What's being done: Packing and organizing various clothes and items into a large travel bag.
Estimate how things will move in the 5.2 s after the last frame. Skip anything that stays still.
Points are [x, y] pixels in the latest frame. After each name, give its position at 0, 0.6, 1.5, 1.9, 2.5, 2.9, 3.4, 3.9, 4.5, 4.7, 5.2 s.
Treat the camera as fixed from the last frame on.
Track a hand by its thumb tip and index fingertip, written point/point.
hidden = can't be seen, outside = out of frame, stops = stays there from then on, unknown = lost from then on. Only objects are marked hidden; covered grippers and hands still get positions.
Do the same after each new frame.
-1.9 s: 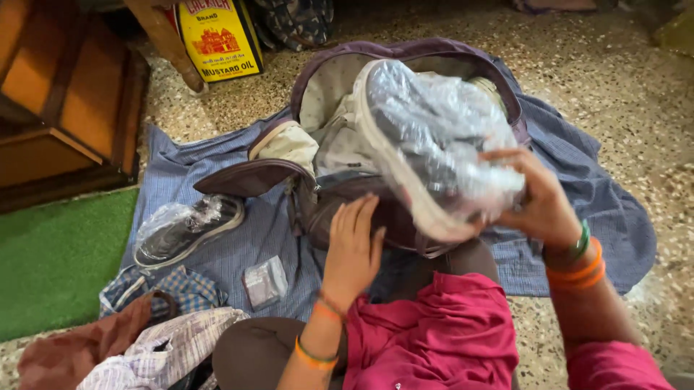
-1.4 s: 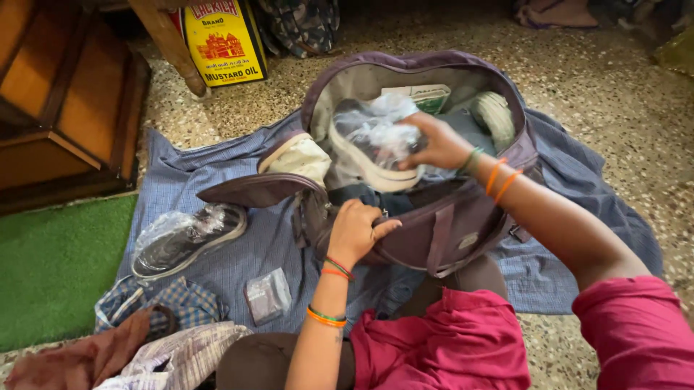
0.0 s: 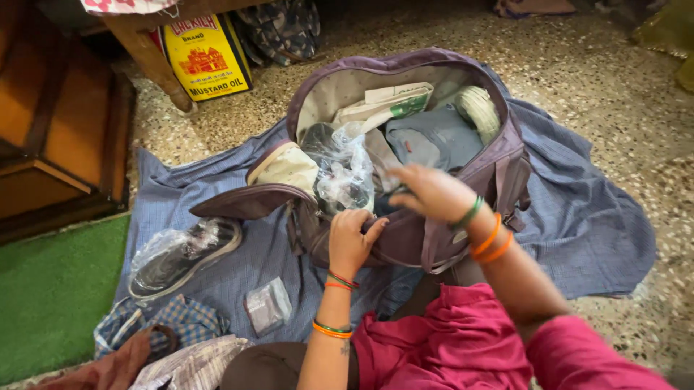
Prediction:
dark sneaker wrapped in clear plastic: [184, 257] [184, 257] [192, 244] [213, 249] [287, 235] [421, 183] [439, 128] [406, 129] [379, 146] [386, 149] [386, 156]
left hand: [387, 222]/[370, 227] [254, 275]/[230, 271] [233, 247]/[221, 239] [240, 255]/[224, 244] [298, 242]/[270, 234] [395, 161]/[356, 157] [329, 231]/[317, 211] [269, 289]/[258, 277] [281, 288]/[276, 281] [287, 289]/[283, 282] [294, 294]/[290, 286]
right hand: [394, 203]/[387, 174] [394, 220]/[399, 207] [399, 213]/[406, 202] [389, 222]/[395, 208] [395, 244]/[406, 216] [358, 288]/[398, 209] [456, 140]/[447, 113] [430, 126]/[420, 135] [408, 145]/[402, 150] [408, 151]/[407, 145] [389, 179]/[377, 135]

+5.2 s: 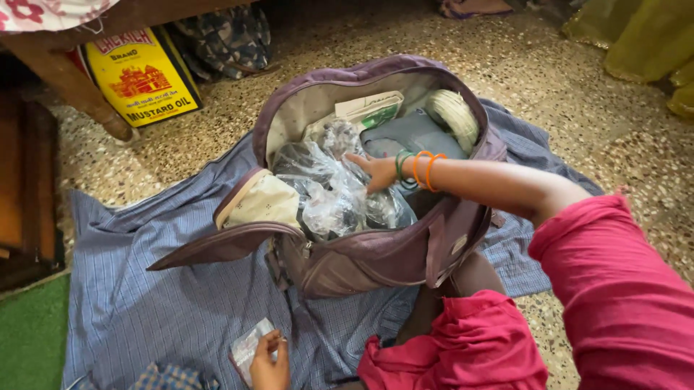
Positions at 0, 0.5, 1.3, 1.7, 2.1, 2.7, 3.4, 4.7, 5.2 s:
dark sneaker wrapped in clear plastic: [363, 179] [350, 155] stops
pink and white striped cloth with straps: outside outside outside outside outside outside [184, 363] [330, 381] [332, 376]
small clear plastic packet: [252, 348] [251, 340] [248, 333] stops
left hand: [283, 339]/[277, 331] [278, 338]/[275, 330] [279, 335]/[271, 327] [267, 327]/[256, 319] outside outside outside outside outside
right hand: [366, 198]/[345, 153] [334, 154]/[329, 115] [351, 178]/[337, 139] [360, 326]/[351, 315] [356, 326]/[349, 317] [356, 314]/[351, 311] [287, 297]/[277, 289] [364, 309]/[366, 292] [383, 336]/[378, 291]

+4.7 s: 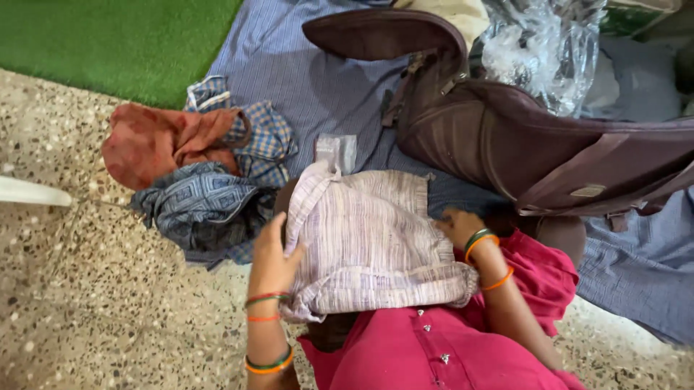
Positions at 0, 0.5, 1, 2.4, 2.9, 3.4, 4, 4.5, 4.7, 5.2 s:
pink and white striped cloth with straps: [369, 241] [368, 242] [364, 192] [364, 211] [325, 212] [492, 238] [555, 267] [512, 135] [501, 150] [501, 150]
left hand: [301, 241]/[283, 215] [288, 226]/[284, 225] [239, 168]/[248, 169] [359, 221]/[367, 206] unknown
right hand: [433, 221]/[444, 212] [427, 252]/[453, 220] [512, 175]/[508, 164] [446, 242]/[446, 227] [439, 249]/[428, 222] outside outside [632, 177]/outside [569, 231]/[607, 238] [430, 218]/[446, 207]

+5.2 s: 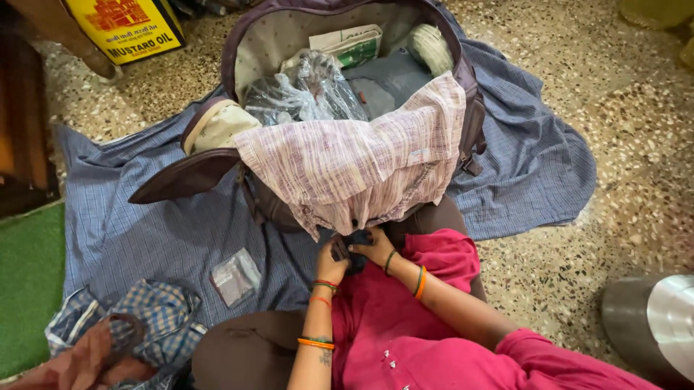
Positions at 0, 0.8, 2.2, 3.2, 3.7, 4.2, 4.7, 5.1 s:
pink and white striped cloth with straps: [352, 168] [358, 166] [384, 171] [375, 173] [385, 208] [414, 202] [442, 202] [411, 213]
left hand: [348, 257]/[340, 235] [359, 244]/[325, 221] [319, 223]/[286, 190] [318, 230]/[309, 214] [311, 254]/[277, 206] [481, 239]/[475, 194] [480, 333]/[488, 289] [384, 260]/[373, 222]
right hand: [351, 249]/[355, 230] [404, 272]/[403, 236] [472, 173]/[505, 124] [450, 187]/[457, 153] [483, 203]/[474, 152] [487, 216]/[456, 199] [491, 208]/[463, 193] [473, 199]/[449, 188]

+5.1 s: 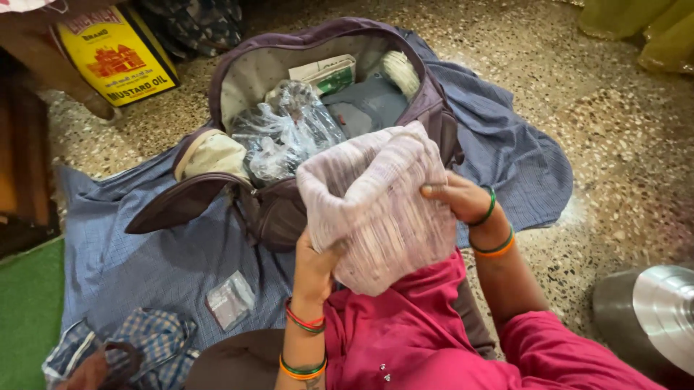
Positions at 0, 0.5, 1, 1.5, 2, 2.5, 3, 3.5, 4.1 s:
pink and white striped cloth with straps: [377, 208] [358, 194] [389, 193] [343, 90] [312, 129] [318, 130] [310, 132] [368, 50] [345, 105]
left hand: [347, 246]/[338, 214] [295, 214]/[286, 193] [348, 188]/[330, 152] [293, 98]/[281, 53] [298, 159]/[287, 129] [285, 132]/[261, 133] [273, 128]/[248, 128] [397, 148]/[358, 120] [410, 182]/[409, 158]
right hand: [429, 188]/[408, 181] [390, 169]/[370, 161] [383, 170]/[353, 161] [398, 67]/[383, 44] [372, 128]/[351, 113] [348, 116]/[330, 96] [334, 150]/[296, 118] [390, 71]/[394, 35] [371, 103]/[355, 81]

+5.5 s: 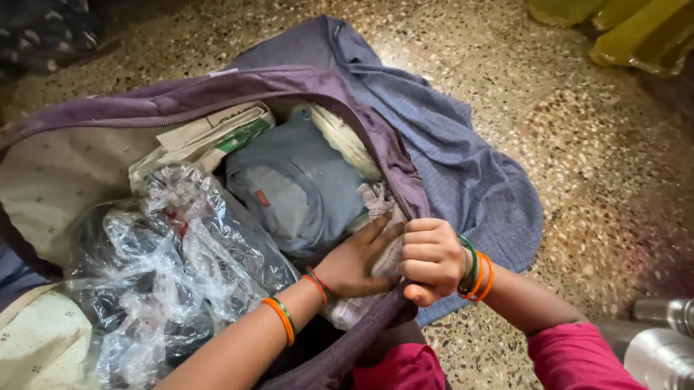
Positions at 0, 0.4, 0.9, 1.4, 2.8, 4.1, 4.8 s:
pink and white striped cloth with straps: [374, 260] [373, 262] [370, 274] [370, 232] hidden hidden [344, 190]
left hand: [390, 282]/[397, 219] [382, 242]/[372, 195] [398, 232]/[380, 206] [373, 281]/[368, 220] outside outside outside
right hand: [406, 291]/[413, 270] [408, 283]/[410, 266] [393, 274]/[403, 264] [387, 263]/[391, 245] [253, 375]/[248, 365] outside outside/[167, 380]

